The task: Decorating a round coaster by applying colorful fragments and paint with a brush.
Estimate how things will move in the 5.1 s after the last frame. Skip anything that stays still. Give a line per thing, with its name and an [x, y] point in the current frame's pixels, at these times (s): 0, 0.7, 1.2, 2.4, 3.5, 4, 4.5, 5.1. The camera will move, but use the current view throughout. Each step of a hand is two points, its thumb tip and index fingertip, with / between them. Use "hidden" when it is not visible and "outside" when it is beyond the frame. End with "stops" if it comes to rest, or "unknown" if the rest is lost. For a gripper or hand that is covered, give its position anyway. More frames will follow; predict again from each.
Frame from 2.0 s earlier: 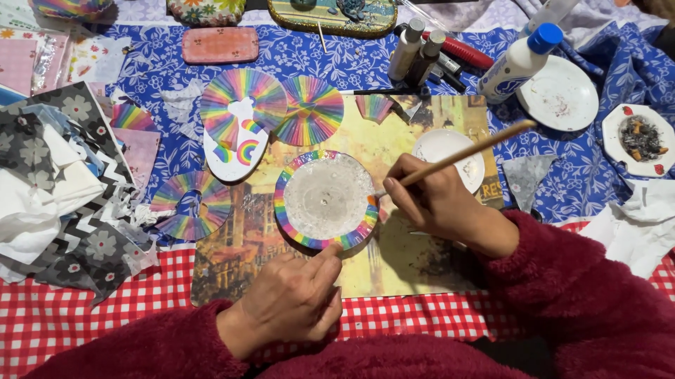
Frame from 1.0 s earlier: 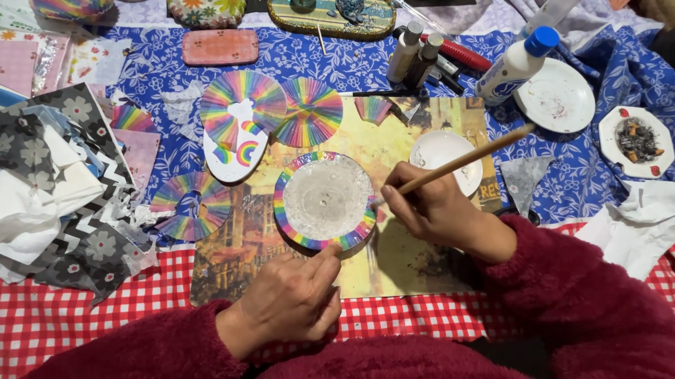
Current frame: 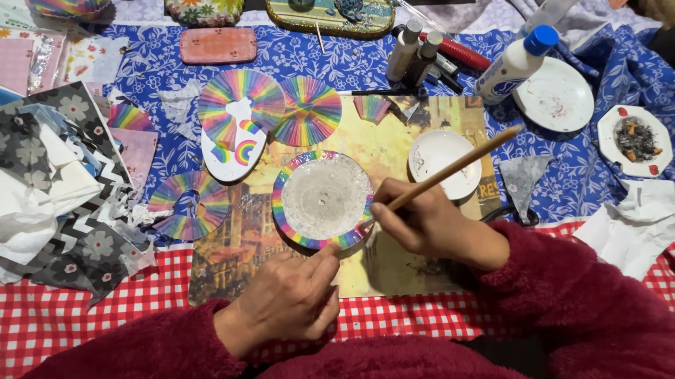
long wooden-handled paintbrush: [439, 177] [439, 179] [430, 182] [415, 179] [430, 163] [426, 172] [422, 185] [419, 184]
left hand: [333, 292]/[331, 259] [334, 293]/[334, 256] [334, 312]/[322, 303] [333, 312]/[325, 298] stops
right hand: [378, 204]/[381, 205] [372, 214]/[377, 214] [364, 216]/[367, 218] [362, 216]/[364, 219] [374, 209]/[376, 210] [370, 215]/[372, 217] [365, 225]/[367, 225] [361, 218]/[361, 217]

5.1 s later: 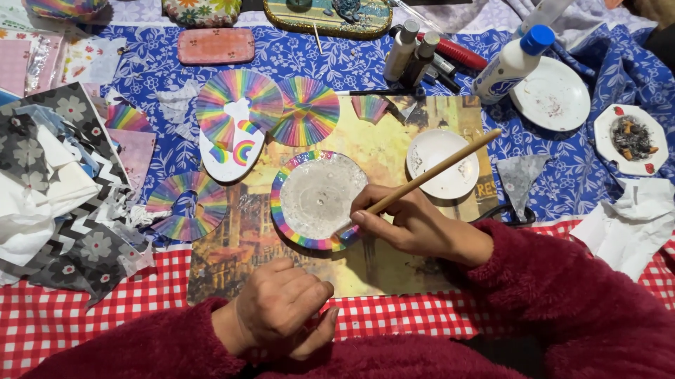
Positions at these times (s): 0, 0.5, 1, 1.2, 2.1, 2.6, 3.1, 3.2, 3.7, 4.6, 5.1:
long wooden-handled paintbrush: [417, 183] [519, 110] [549, 121] [566, 131] [424, 176] [415, 204] [433, 172] [442, 163] [442, 157] [457, 143] [461, 139]
left hand: [332, 312]/[324, 297] [337, 299]/[327, 293] [328, 305]/[341, 288] [332, 319]/[338, 304] [351, 352]/[340, 329] [341, 337]/[343, 322] [339, 334]/[342, 321] [337, 332]/[342, 320] stops
right hand: [359, 218]/[359, 217] [470, 137]/[470, 139] [484, 144]/[482, 145] [506, 137]/[500, 141] [361, 220]/[366, 218] [357, 235]/[359, 231] [373, 215]/[377, 212] [378, 202]/[382, 199] [380, 205]/[382, 202] [391, 180]/[396, 178] [395, 172]/[400, 175]

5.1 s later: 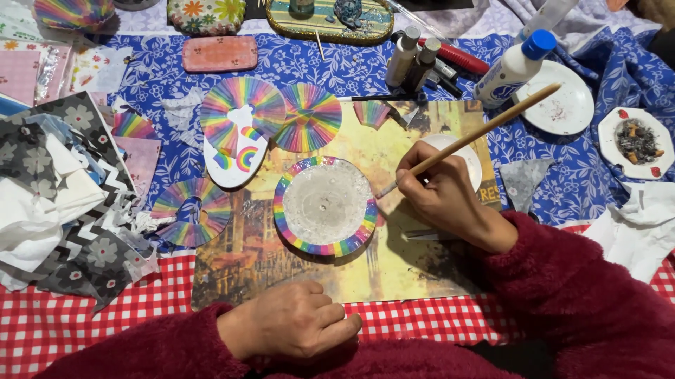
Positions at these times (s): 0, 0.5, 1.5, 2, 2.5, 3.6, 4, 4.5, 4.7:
long wooden-handled paintbrush: [465, 141] [469, 137] [450, 138] [448, 139] [449, 136] [453, 151] [447, 154] [449, 156] [454, 154]
right hand: [398, 175]/[403, 177] [400, 170]/[405, 172] [399, 175]/[402, 180] [398, 175]/[398, 182] [396, 173]/[397, 181] [401, 178]/[402, 185] [396, 184]/[397, 190] stops

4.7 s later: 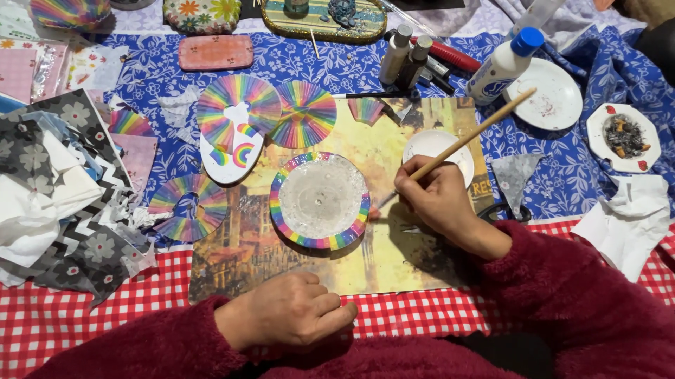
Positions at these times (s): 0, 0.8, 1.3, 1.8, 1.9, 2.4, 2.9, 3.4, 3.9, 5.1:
long wooden-handled paintbrush: [450, 151] [452, 176] [451, 205] [453, 213] [454, 213] [453, 246] [448, 249] [441, 267] [439, 311] [451, 268]
right hand: [395, 182]/[395, 189] [389, 203]/[389, 204] [382, 222]/[384, 218] [380, 225]/[382, 220] [381, 226]/[382, 220] [378, 243]/[378, 237] [372, 248]/[372, 242] [366, 255]/[368, 247] [370, 283]/[361, 267] [374, 258]/[374, 250]

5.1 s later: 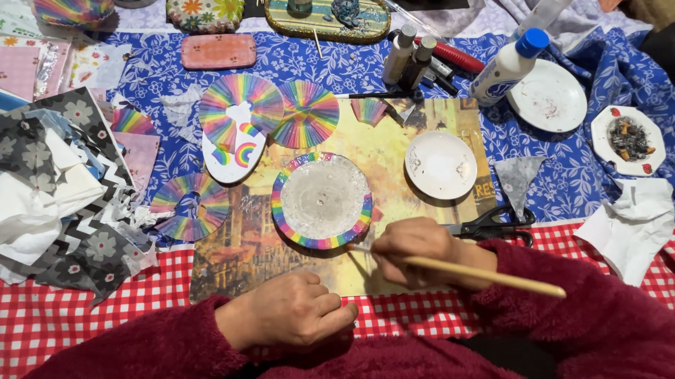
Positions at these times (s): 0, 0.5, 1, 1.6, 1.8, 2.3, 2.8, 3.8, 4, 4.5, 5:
long wooden-handled paintbrush: [452, 268] [457, 244] [451, 270] [451, 304] [443, 295] [466, 203] [464, 216] [466, 186] [470, 190] [454, 163] [446, 173]
right hand: [374, 258]/[375, 251] [382, 240]/[382, 237] [376, 252]/[375, 244] [389, 273]/[375, 258] [388, 276]/[372, 260] [401, 223]/[398, 219] [402, 234]/[398, 229] [401, 204]/[399, 201] [408, 211]/[405, 209] [403, 193]/[399, 197] [396, 195]/[392, 201]

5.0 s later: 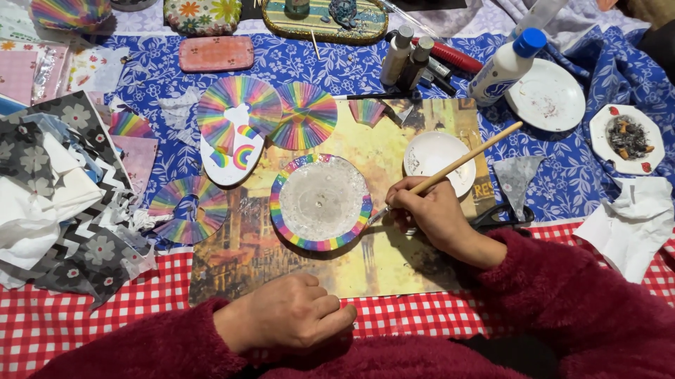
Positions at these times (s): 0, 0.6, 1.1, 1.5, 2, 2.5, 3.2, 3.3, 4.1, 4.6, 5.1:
long wooden-handled paintbrush: [444, 173] [446, 174] [493, 263] [482, 251] [471, 250] [473, 251] [461, 258] [469, 259] [458, 246] [464, 246] [478, 250]
right hand: [395, 195]/[390, 201] [403, 190]/[398, 199] [408, 242]/[419, 242] [400, 235]/[408, 233] [395, 234]/[402, 232] [399, 222]/[409, 221] [393, 229]/[403, 227] [398, 222]/[408, 220] [397, 219]/[406, 215] [399, 217]/[407, 213] [404, 219]/[413, 217]

